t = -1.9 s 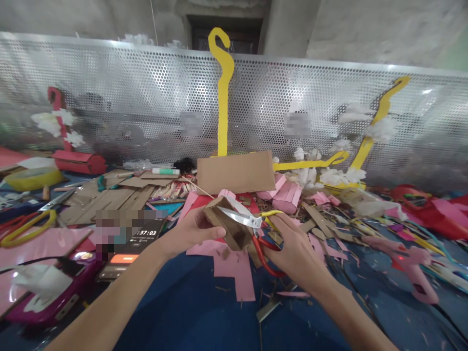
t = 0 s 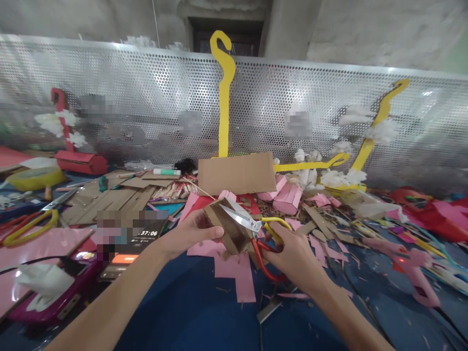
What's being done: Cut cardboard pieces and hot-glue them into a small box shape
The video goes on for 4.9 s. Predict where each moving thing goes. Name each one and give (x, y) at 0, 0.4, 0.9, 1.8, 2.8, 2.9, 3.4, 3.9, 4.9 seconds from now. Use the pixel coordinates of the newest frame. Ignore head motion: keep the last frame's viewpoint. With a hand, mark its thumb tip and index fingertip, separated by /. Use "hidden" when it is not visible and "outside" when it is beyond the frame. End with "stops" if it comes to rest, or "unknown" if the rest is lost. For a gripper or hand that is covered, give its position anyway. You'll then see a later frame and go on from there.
left hand: (220, 231)/(228, 214) (223, 230)/(231, 214) (221, 228)/(229, 212) (225, 232)/(233, 221) (224, 231)/(232, 218) (223, 231)/(231, 218) (223, 230)/(230, 217) (227, 234)/(234, 221) (222, 230)/(231, 216)
right hand: (267, 245)/(266, 240) (266, 241)/(269, 241) (266, 242)/(267, 241) (262, 237)/(264, 230) (266, 242)/(269, 243) (267, 242)/(268, 243) (261, 237)/(265, 225) (262, 239)/(265, 230) (263, 241)/(262, 237)

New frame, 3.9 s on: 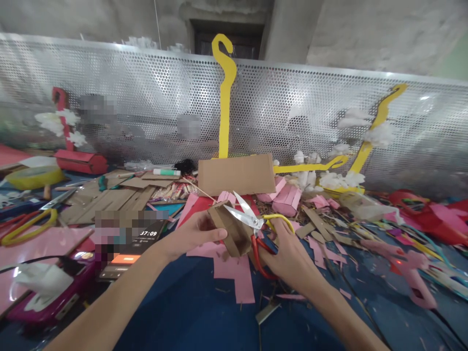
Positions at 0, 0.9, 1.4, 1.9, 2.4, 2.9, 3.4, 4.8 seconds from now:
small open cardboard box: (231, 229) (230, 227) (226, 222) (227, 224) (228, 225) (227, 224) (228, 223) (210, 211)
scissors with red and yellow handles: (259, 226) (257, 228) (257, 228) (257, 228) (258, 227) (257, 227) (259, 226) (269, 219)
left hand: (227, 234)/(234, 222) (222, 231)/(231, 217) (223, 227)/(229, 212) unknown
right hand: (261, 241)/(265, 231) (263, 242)/(262, 238) (262, 240)/(262, 230) (264, 241)/(264, 240) (264, 242)/(264, 240) (263, 242)/(264, 241) (264, 237)/(264, 234) (259, 236)/(270, 224)

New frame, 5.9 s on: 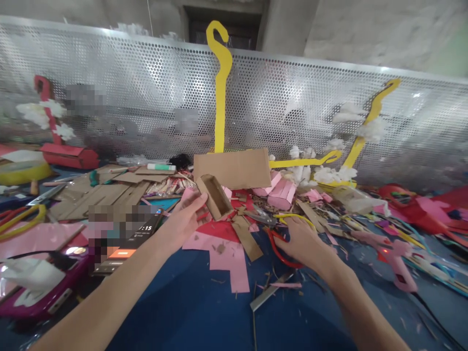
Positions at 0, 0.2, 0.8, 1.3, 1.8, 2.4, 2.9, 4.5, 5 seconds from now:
small open cardboard box: (215, 197) (217, 199) (217, 200) (219, 201) (225, 207) (222, 214) (222, 221) hidden (233, 225)
small flat cardboard strip: (247, 239) (247, 239) (245, 239) (266, 207) (260, 210) (252, 237) (255, 236) (127, 236) (193, 193)
left hand: (207, 195)/(205, 195) (209, 198)/(208, 196) (211, 198)/(211, 196) (214, 200)/(215, 196) (223, 217)/(218, 199) (216, 206)/(214, 206) (218, 212)/(223, 204) unknown
right hand: (276, 232)/(281, 224) (277, 236)/(279, 226) (250, 246)/(246, 236) (267, 220)/(267, 218) (264, 221)/(258, 218) (253, 231)/(251, 220) (255, 227)/(253, 216) (143, 235)/(145, 223) (236, 184)/(235, 194)

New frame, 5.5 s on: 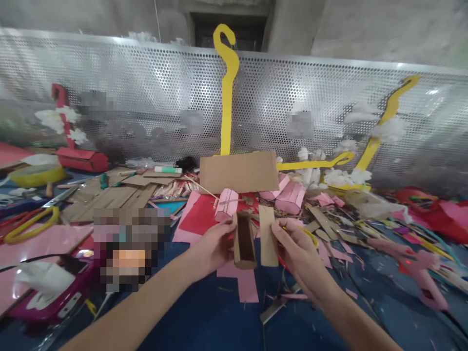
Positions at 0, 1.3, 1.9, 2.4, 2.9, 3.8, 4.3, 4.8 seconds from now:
small flat cardboard strip: (268, 236) (257, 248) stops
left hand: (242, 225)/(243, 222) (249, 233)/(250, 214) (251, 240)/(250, 214) (251, 242)/(252, 213) (255, 246)/(251, 220) (254, 246)/(256, 230) (256, 247)/(257, 231) (256, 240)/(255, 226)
right hand: (274, 224)/(272, 230) (261, 238)/(268, 246) (262, 237)/(267, 244) (262, 237)/(269, 246) (260, 239)/(267, 246) (263, 238)/(267, 246) (262, 239)/(267, 247) (260, 241)/(265, 249)

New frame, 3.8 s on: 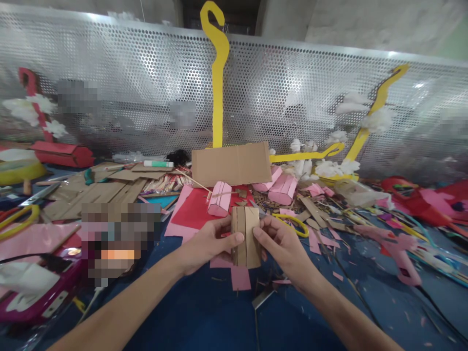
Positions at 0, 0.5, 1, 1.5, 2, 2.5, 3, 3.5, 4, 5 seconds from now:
small open cardboard box: (238, 236) (237, 236) (236, 237) (236, 232) (236, 231) (235, 236) (234, 238) (235, 223) (227, 209) (220, 205)
scissors with red and yellow handles: (276, 216) (276, 216) (276, 216) (276, 216) (276, 216) (276, 216) (276, 216) (276, 216) (276, 216) (277, 207)
small flat cardboard strip: (252, 237) (251, 238) (249, 238) (246, 241) (247, 241) (247, 241) (246, 241) (245, 236) (241, 222) (212, 195)
left hand: (246, 236)/(249, 221) (247, 237)/(249, 222) (247, 231)/(248, 217) (248, 232)/(248, 216) (247, 232)/(246, 216) (245, 230)/(246, 217) (249, 237)/(245, 219) (246, 234)/(245, 212) (239, 222)/(237, 206) (208, 192)/(218, 201)
right hand: (255, 228)/(259, 236) (254, 229)/(258, 237) (252, 231)/(257, 239) (249, 237)/(257, 244) (249, 235)/(256, 242) (251, 233)/(256, 240) (249, 233)/(254, 239) (255, 231)/(255, 237) (282, 214)/(280, 211) (280, 222)/(283, 210)

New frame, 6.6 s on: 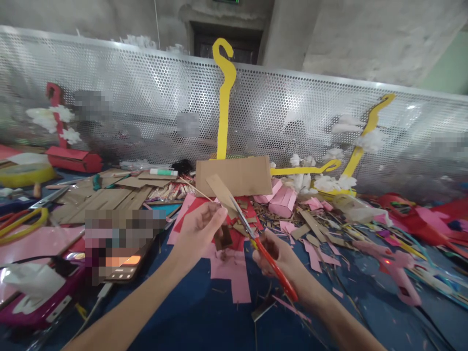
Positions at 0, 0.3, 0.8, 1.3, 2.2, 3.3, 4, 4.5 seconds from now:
small open cardboard box: (223, 237) hidden hidden hidden hidden (221, 247) stops
scissors with red and yellow handles: (255, 240) (242, 240) (237, 244) (238, 243) (237, 248) (234, 247) (234, 253) (234, 254)
small flat cardboard strip: (222, 193) (221, 201) (221, 204) (223, 205) (222, 204) (224, 207) stops
left hand: (226, 212)/(226, 222) (229, 216)/(224, 232) (226, 217)/(225, 231) (228, 221)/(224, 233) (230, 222)/(221, 234) (229, 222)/(222, 242) stops
right hand: (247, 253)/(259, 252) (249, 257)/(253, 256) (255, 266)/(248, 266) (246, 264)/(252, 264) (234, 278)/(249, 271) (236, 288)/(238, 283) (231, 297)/(232, 288) (226, 290)/(231, 288)

